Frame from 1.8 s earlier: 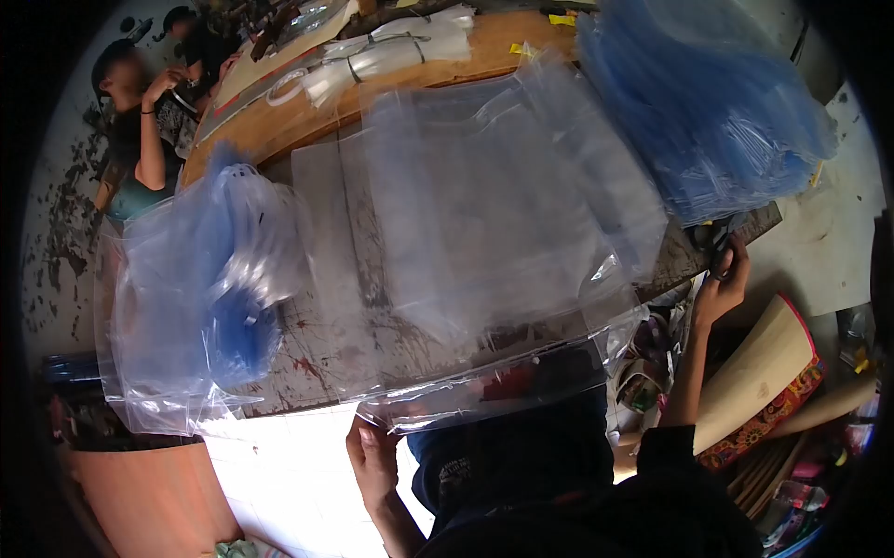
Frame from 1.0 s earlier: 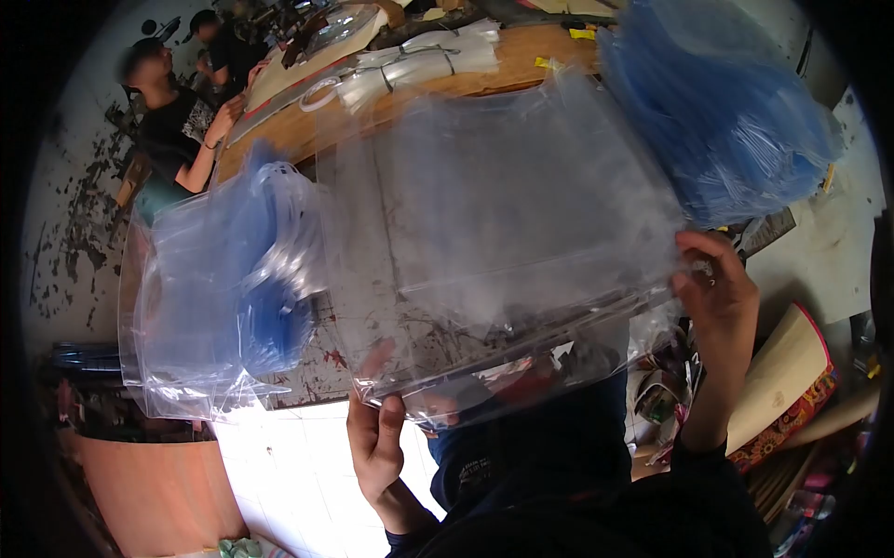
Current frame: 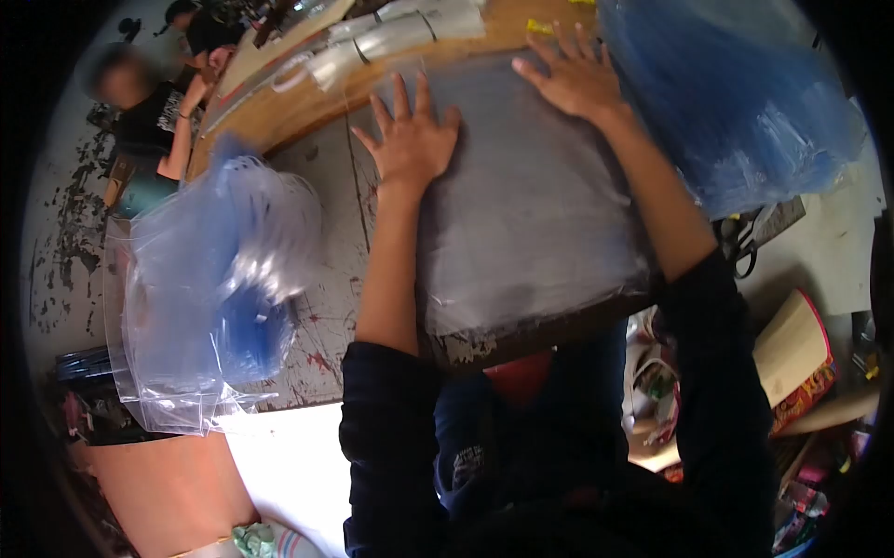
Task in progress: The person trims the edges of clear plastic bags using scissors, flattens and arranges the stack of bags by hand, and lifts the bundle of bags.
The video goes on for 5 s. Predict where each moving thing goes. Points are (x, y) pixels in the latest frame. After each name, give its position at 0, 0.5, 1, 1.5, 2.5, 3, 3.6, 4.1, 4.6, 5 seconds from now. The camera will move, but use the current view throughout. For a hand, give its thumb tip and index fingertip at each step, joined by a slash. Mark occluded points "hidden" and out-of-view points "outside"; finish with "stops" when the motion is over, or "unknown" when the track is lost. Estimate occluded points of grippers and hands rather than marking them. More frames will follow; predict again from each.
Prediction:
clear plastic bag: (182, 304) (182, 304) (182, 304) (182, 304) (181, 334) (347, 286) (413, 268) (420, 267) (426, 263) (422, 260)
right hand: (515, 86)/(535, 49) (521, 64)/(540, 40) (481, 301)/(459, 205) (558, 259)/(569, 168) (576, 229)/(586, 170) (581, 374)/(567, 288) (654, 267)/(666, 238) (560, 357)/(570, 319) (524, 381)/(538, 332) (540, 372)/(547, 337)

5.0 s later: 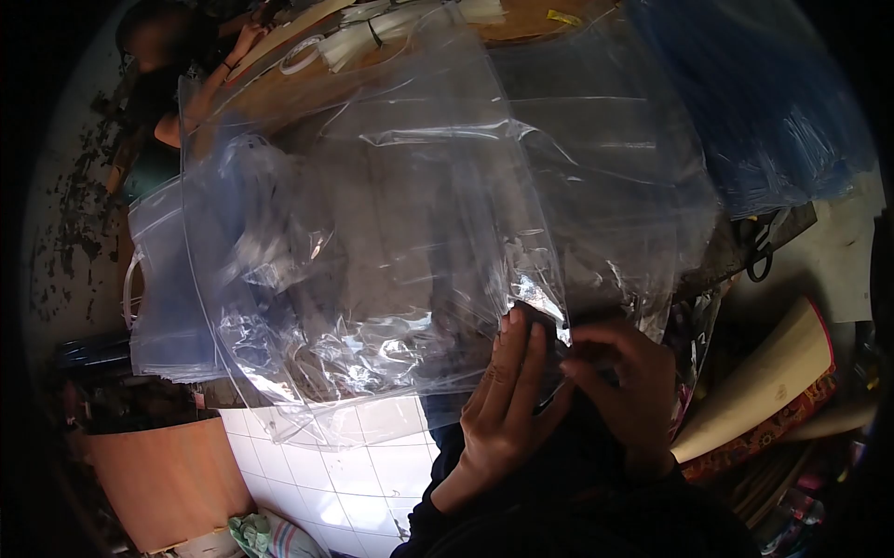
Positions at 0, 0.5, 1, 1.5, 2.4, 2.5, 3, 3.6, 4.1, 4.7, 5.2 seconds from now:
clear plastic bag: (440, 248) (440, 237) (458, 229) (487, 234) (469, 241) (464, 238) (486, 245) (498, 237) (624, 296) (539, 313) (562, 207)
left hand: (554, 372)/(534, 323) (550, 378)/(526, 327) (423, 431)/(342, 418) (466, 360)/(474, 341) (405, 367)/(375, 353) (368, 371)/(315, 354) (353, 364)/(344, 340) (254, 335)/(256, 294) (412, 166)/(353, 116) (378, 437)/(350, 426) (570, 398)/(529, 307)
right hand: (562, 370)/(571, 333) (580, 358)/(597, 311) (605, 315)/(612, 311) (660, 281)/(668, 276) (659, 280)/(664, 279) (658, 283)/(664, 277) (697, 286)/(705, 268) (693, 335)/(698, 288) (749, 398)/(763, 387) unknown

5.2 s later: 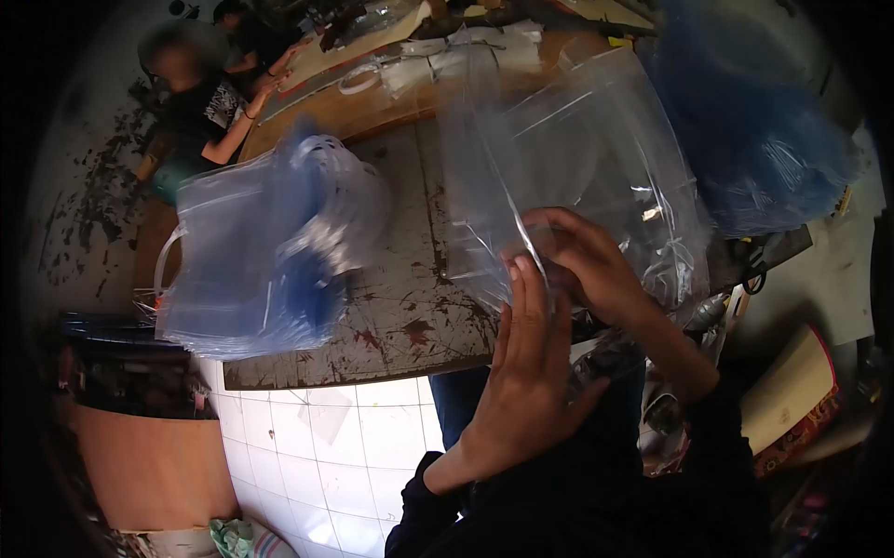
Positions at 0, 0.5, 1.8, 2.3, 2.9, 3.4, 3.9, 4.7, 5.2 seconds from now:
black and yellow scissors: (750, 259) (750, 259) (750, 259) (750, 259) (750, 259) (750, 259) (750, 259) (760, 260) (766, 311)
clear plastic bag: (587, 216) (588, 204) (589, 260) hidden (510, 215) (514, 219) (525, 220) (529, 224) (520, 227)
left hand: (592, 375)/(562, 288) (612, 370)/(580, 278) (577, 385)/(526, 357) (433, 459)/(299, 430) (615, 180)/(607, 132) (595, 189)/(577, 141) (649, 218)/(659, 188) (660, 263)/(642, 258) (655, 261)/(648, 256)
right hand: (547, 243)/(521, 223) (568, 250)/(533, 222) (527, 283)/(509, 227) unknown

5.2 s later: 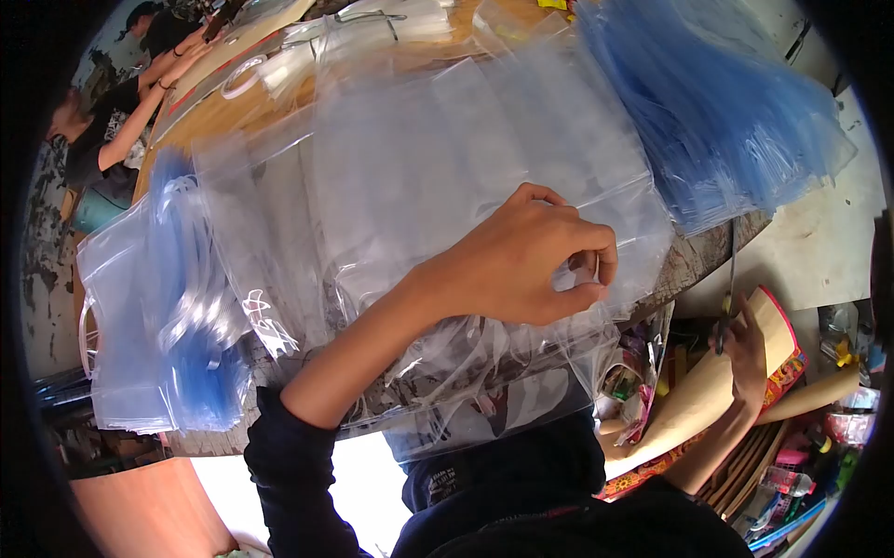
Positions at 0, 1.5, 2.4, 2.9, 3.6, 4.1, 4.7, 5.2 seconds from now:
black and yellow scissors: (726, 304) (653, 394) (651, 401) (646, 398) (639, 401) (641, 397) stops
clear plastic bag: (419, 265) (427, 278) stops
right hand: (718, 327)/(738, 293) (631, 455)/(653, 411) (630, 474)/(649, 421) (618, 464)/(648, 410) (615, 465)/(633, 420) (618, 468)/(637, 422) (614, 464)/(640, 415) (610, 466)/(631, 418)

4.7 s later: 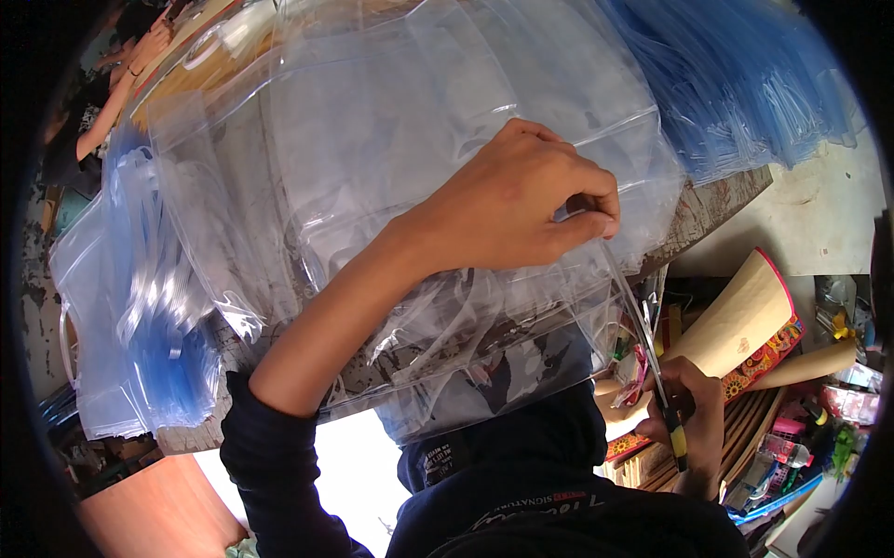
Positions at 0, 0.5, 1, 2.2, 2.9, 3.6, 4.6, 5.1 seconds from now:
black and yellow scissors: (652, 359) (650, 357) (649, 358) (660, 358) (654, 340) (653, 341) (656, 330) (654, 330)
left hand: (604, 235)/(594, 227) (606, 232)/(595, 227) (603, 217)/(598, 229) (582, 200)/(603, 197) (592, 200)/(600, 197) (591, 200)/(602, 198) (576, 175)/(565, 168) (575, 178)/(564, 171)
right hand: (625, 437)/(651, 382) (621, 440)/(641, 385) (620, 435)/(642, 383) (640, 436)/(652, 386) (626, 412)/(646, 363) (624, 405)/(642, 368) (626, 411)/(646, 362) (623, 404)/(642, 359)

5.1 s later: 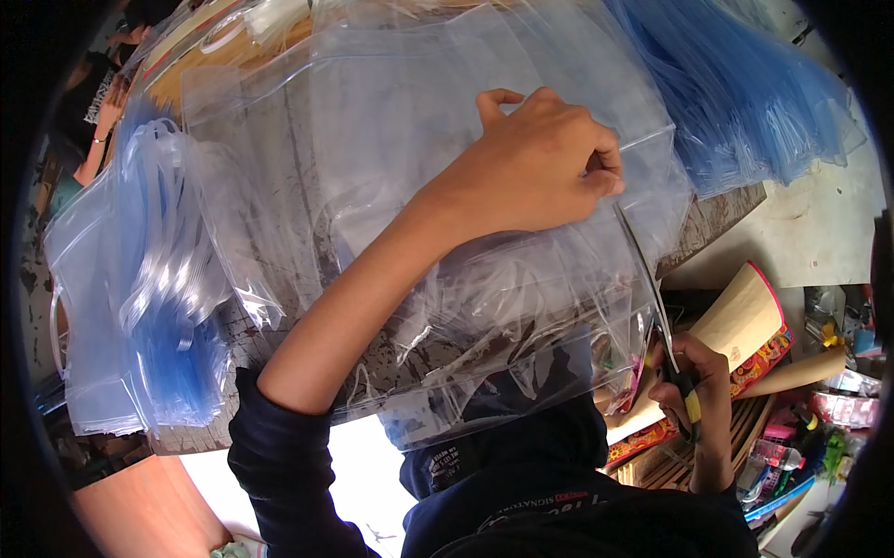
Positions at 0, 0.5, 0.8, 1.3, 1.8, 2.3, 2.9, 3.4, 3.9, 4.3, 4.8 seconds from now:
black and yellow scissors: (665, 329) (668, 336) (668, 327) (663, 310) (657, 314) (666, 318) (665, 301) (664, 302) (665, 302) (680, 308) (700, 267)
left hand: (604, 188)/(593, 181) (605, 176)/(602, 178) (606, 166)/(609, 169) (609, 156)/(610, 161) (603, 156)/(610, 163) (586, 135)/(575, 133) (594, 149)/(578, 147) (595, 146)/(579, 149) (599, 147)/(579, 150) (603, 177)/(599, 171) (603, 151)/(598, 150)
right hand: (638, 398)/(654, 357) (655, 405)/(655, 368) (652, 398)/(656, 357) (654, 365)/(656, 344) (634, 379)/(647, 348) (653, 392)/(655, 349) (644, 373)/(656, 329) (635, 375)/(656, 336) (643, 374)/(656, 334) (685, 375)/(675, 339) (690, 315)/(699, 277)

